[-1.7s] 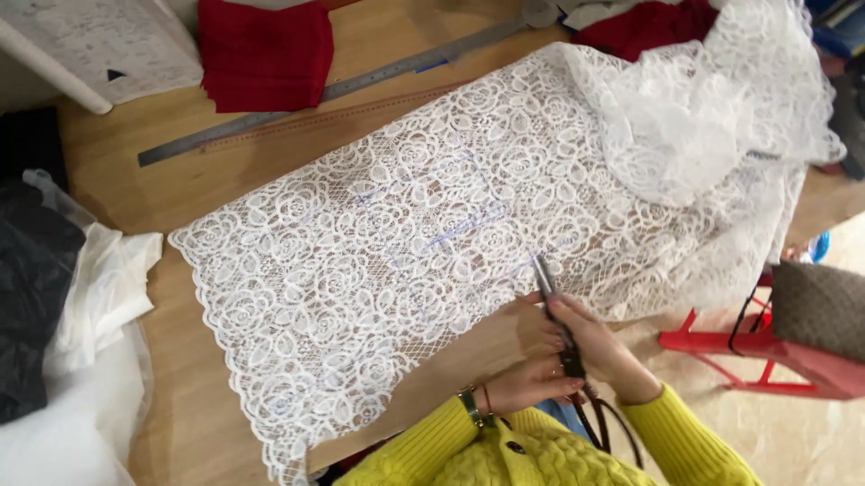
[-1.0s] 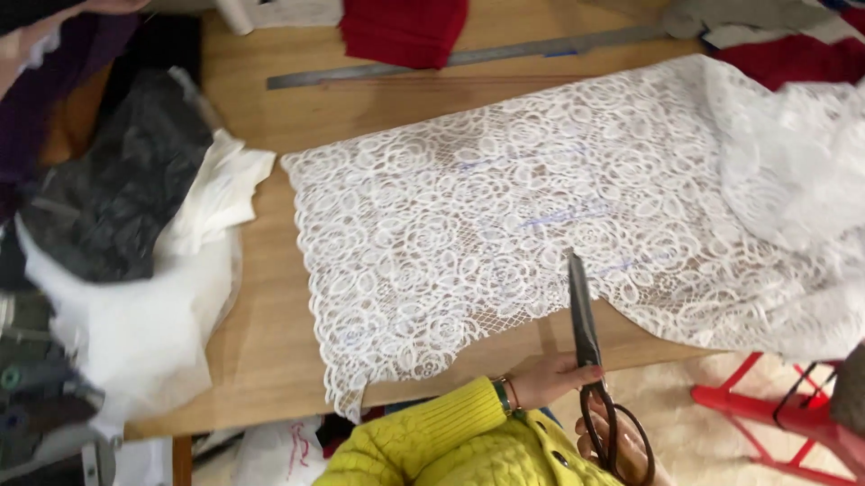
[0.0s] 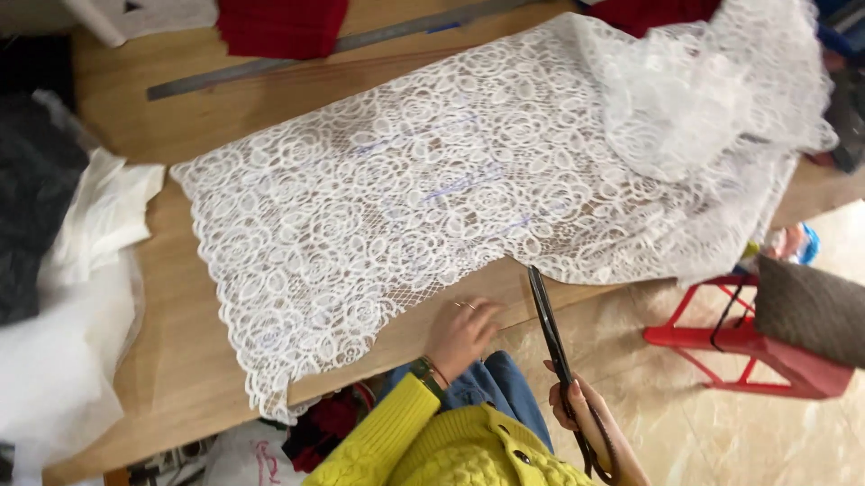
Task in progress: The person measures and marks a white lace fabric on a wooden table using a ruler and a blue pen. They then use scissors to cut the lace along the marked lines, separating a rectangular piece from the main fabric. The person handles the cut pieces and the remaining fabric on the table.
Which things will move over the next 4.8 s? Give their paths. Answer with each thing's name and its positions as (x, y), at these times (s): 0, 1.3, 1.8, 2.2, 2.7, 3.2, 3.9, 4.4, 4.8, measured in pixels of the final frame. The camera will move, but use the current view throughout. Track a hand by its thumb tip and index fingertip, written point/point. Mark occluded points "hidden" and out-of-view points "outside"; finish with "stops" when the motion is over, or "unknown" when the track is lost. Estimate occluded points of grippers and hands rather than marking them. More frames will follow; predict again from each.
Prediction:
large tailor's scissors: (561, 367) (476, 280) (471, 272) (471, 268) (471, 270) (516, 309) (570, 278) (566, 253) (560, 255)
left hand: (499, 322)/(503, 305) (451, 267)/(466, 258) (451, 263)/(467, 256) (452, 261)/(465, 255) (450, 261)/(465, 254) (452, 264)/(466, 257) (485, 251)/(507, 222) (503, 243)/(523, 218) (504, 244)/(523, 218)
right hand: (571, 381)/(544, 360) (476, 280)/(461, 279) (474, 264)/(452, 266) (476, 263)/(452, 261) (477, 262)/(449, 265) (526, 305)/(497, 313) (577, 286)/(560, 306) (564, 270)/(554, 277) (558, 263)/(558, 285)

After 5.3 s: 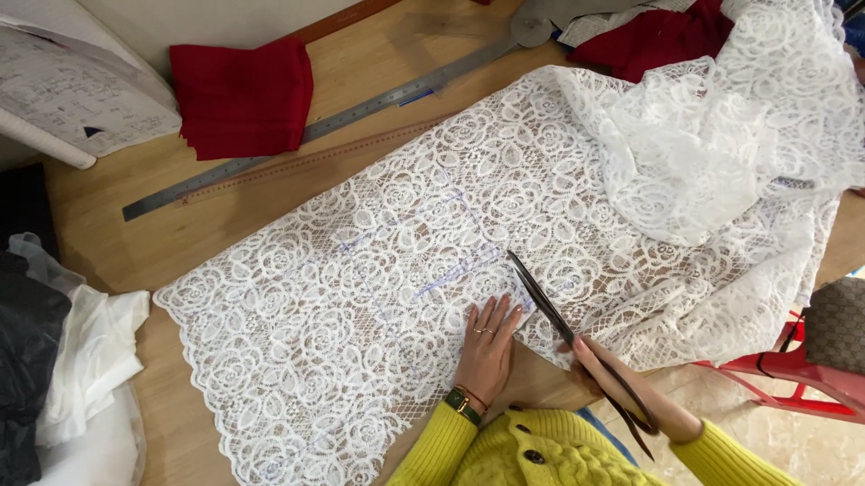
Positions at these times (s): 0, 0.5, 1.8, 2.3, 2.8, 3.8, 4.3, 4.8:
large tailor's scissors: (569, 336) (541, 302) (516, 266) (508, 252) (506, 249) (595, 298) (627, 309) (652, 267)
left hand: (508, 334)/(519, 309) (507, 332)/(521, 308) (508, 335)/(518, 309) (508, 334)/(518, 308) (507, 334)/(517, 308) (523, 336)/(523, 314) (516, 338)/(514, 330) (515, 333)/(513, 326)
right hand: (575, 344)/(557, 361) (540, 319)/(536, 311) (538, 296)/(511, 274) (502, 259)/(497, 265) (502, 269)/(498, 259) (582, 315)/(597, 311) (641, 322)/(639, 335) (664, 256)/(660, 285)

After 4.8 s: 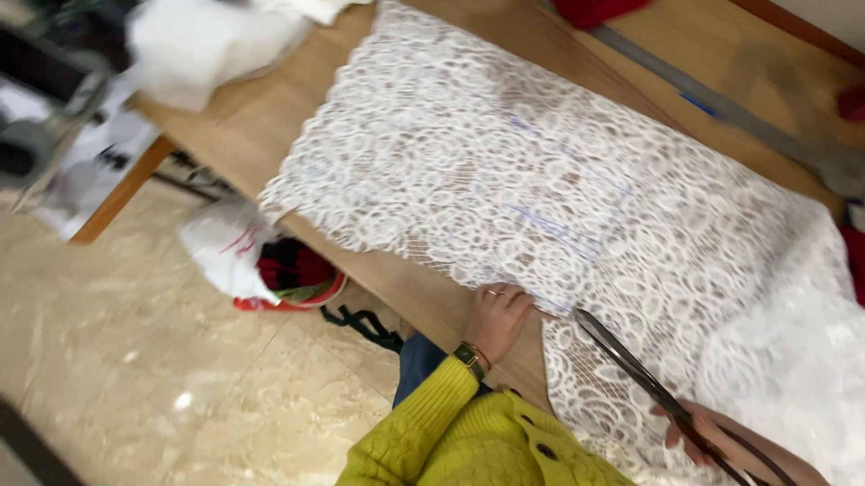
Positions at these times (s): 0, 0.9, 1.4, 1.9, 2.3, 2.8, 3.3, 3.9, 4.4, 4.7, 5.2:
large tailor's scissors: (665, 400) (666, 369) (639, 350) (633, 350) (635, 348) (609, 333) (612, 338) (607, 338) (606, 339) (591, 329) (574, 323)
left hand: (528, 305)/(533, 300) (535, 313)/(536, 305) (529, 333)/(536, 311) (530, 331)/(532, 309) (530, 332)/(531, 308) (532, 333)/(532, 309) (521, 326)/(511, 303) (494, 310)/(503, 296) (510, 311)/(513, 299) stops
right hand: (688, 404)/(650, 417) (694, 379)/(644, 379) (661, 371)/(625, 346) (653, 366)/(620, 346) (654, 368)/(622, 352) (640, 352)/(607, 339) (614, 348)/(615, 363) (615, 349)/(613, 367) (610, 356)/(610, 370) (591, 341)/(576, 331) (577, 332)/(582, 349)

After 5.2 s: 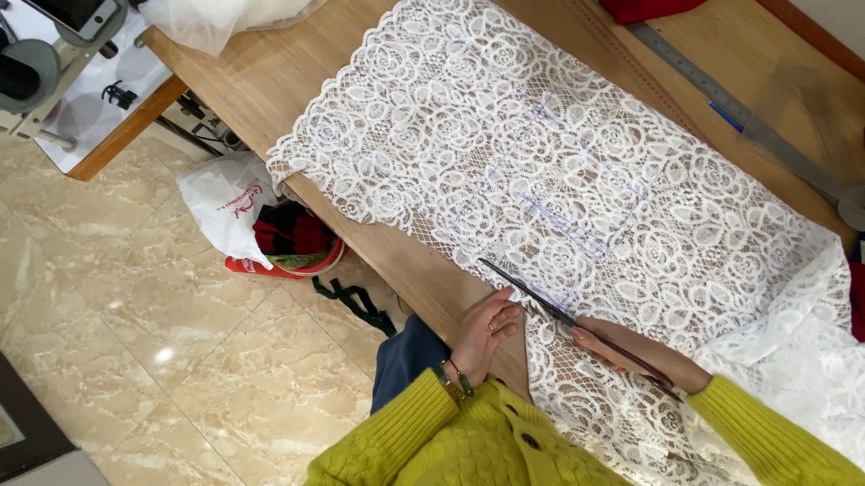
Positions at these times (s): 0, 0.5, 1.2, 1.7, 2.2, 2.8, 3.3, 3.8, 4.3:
large tailor's scissors: (566, 319) (537, 300) (514, 280) (501, 269) (490, 263) (467, 243) (462, 243) (448, 231) (430, 215)
long white lace strip: (500, 285) (490, 278) (485, 269) (480, 265) (477, 264) (473, 257) (472, 253) (446, 245) (446, 245)
left hand: (499, 301)/(510, 288) (498, 302)/(510, 293) (497, 304)/(510, 296) (497, 306)/(511, 299) (495, 306)/(509, 298) (499, 306)/(510, 301) (500, 311)/(510, 302) (403, 236)/(380, 204) (396, 231)/(372, 199)
right hand: (569, 327)/(570, 345) (538, 306)/(538, 318) (514, 288)/(525, 312) (500, 277)/(512, 300) (488, 270)/(503, 292) (459, 252)/(478, 275) (454, 249)/(481, 277) (434, 235)/(463, 267) (418, 213)/(445, 247)

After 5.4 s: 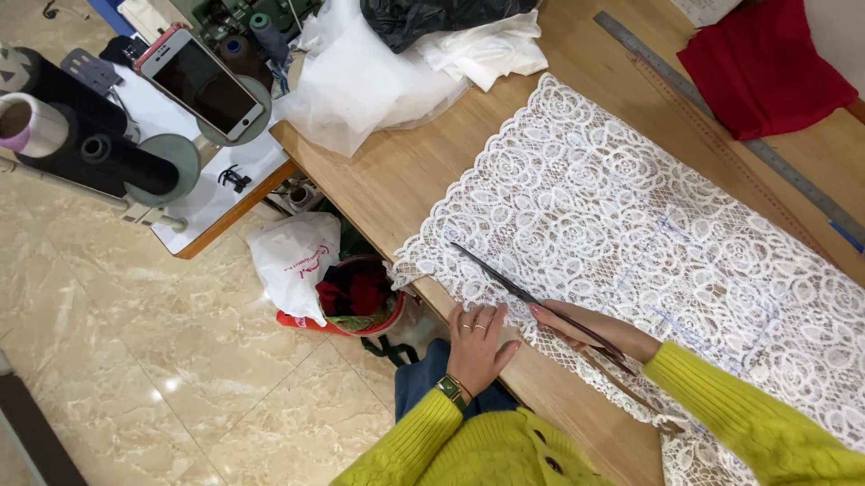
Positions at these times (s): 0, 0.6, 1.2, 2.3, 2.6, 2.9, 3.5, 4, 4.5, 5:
large tailor's scissors: (531, 301) (512, 285) (500, 281) (693, 458) (650, 472) (573, 431) (525, 423) (525, 449) outside (446, 475)
long white lace strip: (530, 332) (530, 332) (530, 332) (426, 289) (334, 284) (296, 282) (340, 290) (368, 296) stops
thin white lace scrap: hidden hidden hidden hidden (498, 299) (479, 296) (479, 296) (471, 306) (388, 333) (362, 485)
left hand: (521, 340)/(504, 306) (515, 340)/(504, 306) (508, 333)/(503, 309) (395, 315)/(381, 301) (295, 313)/(292, 314) (249, 298)/(233, 295) (343, 271)/(327, 258) (441, 308)/(439, 303) (361, 361)/(358, 359) (351, 478)/(355, 481)
right hand: (526, 307)/(545, 332) (501, 287)/(520, 315) (487, 284)/(497, 309) (688, 482)/(661, 485) (644, 481)/outside (566, 443)/(569, 458) (512, 434)/(515, 444) (533, 457)/(506, 449) outside outside/(442, 479)

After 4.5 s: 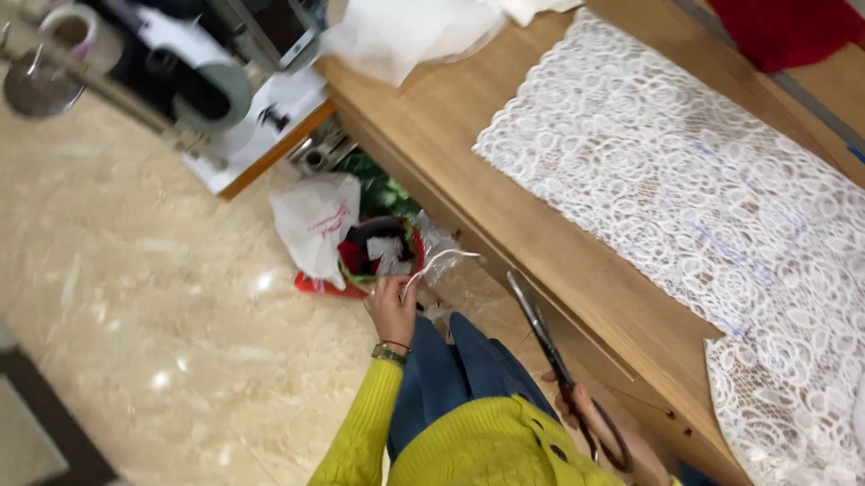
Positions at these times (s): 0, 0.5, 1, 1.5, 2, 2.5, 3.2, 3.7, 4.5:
large tailor's scissors: (562, 374) (496, 392) (453, 359) (420, 326) (419, 324) (395, 332) (392, 328) (384, 280) (391, 267)
thin white lace scrap: (435, 258) (407, 417) (386, 442) (368, 396) (371, 385) (365, 379) (274, 436) (303, 410) (347, 208)
dark green fabric strip: (408, 318) (408, 318) (408, 318) (408, 318) (407, 322) (374, 315) (355, 261) (338, 213) (350, 184)
left hand: (413, 283)/(409, 282) (396, 408)/(400, 412) (379, 442)/(382, 442) (365, 403)/(369, 401) (366, 390)/(370, 388) (359, 381)/(362, 379) (273, 437)/(278, 441) (287, 403)/(290, 402) (335, 208)/(331, 206)
right hand: (572, 380)/(542, 381) (485, 403)/(490, 398) (446, 372)/(453, 355) (415, 345)/(423, 322) (419, 332)/(422, 321) (393, 345)/(402, 333) (385, 348)/(390, 323) (375, 301)/(385, 265) (386, 296)/(391, 255)

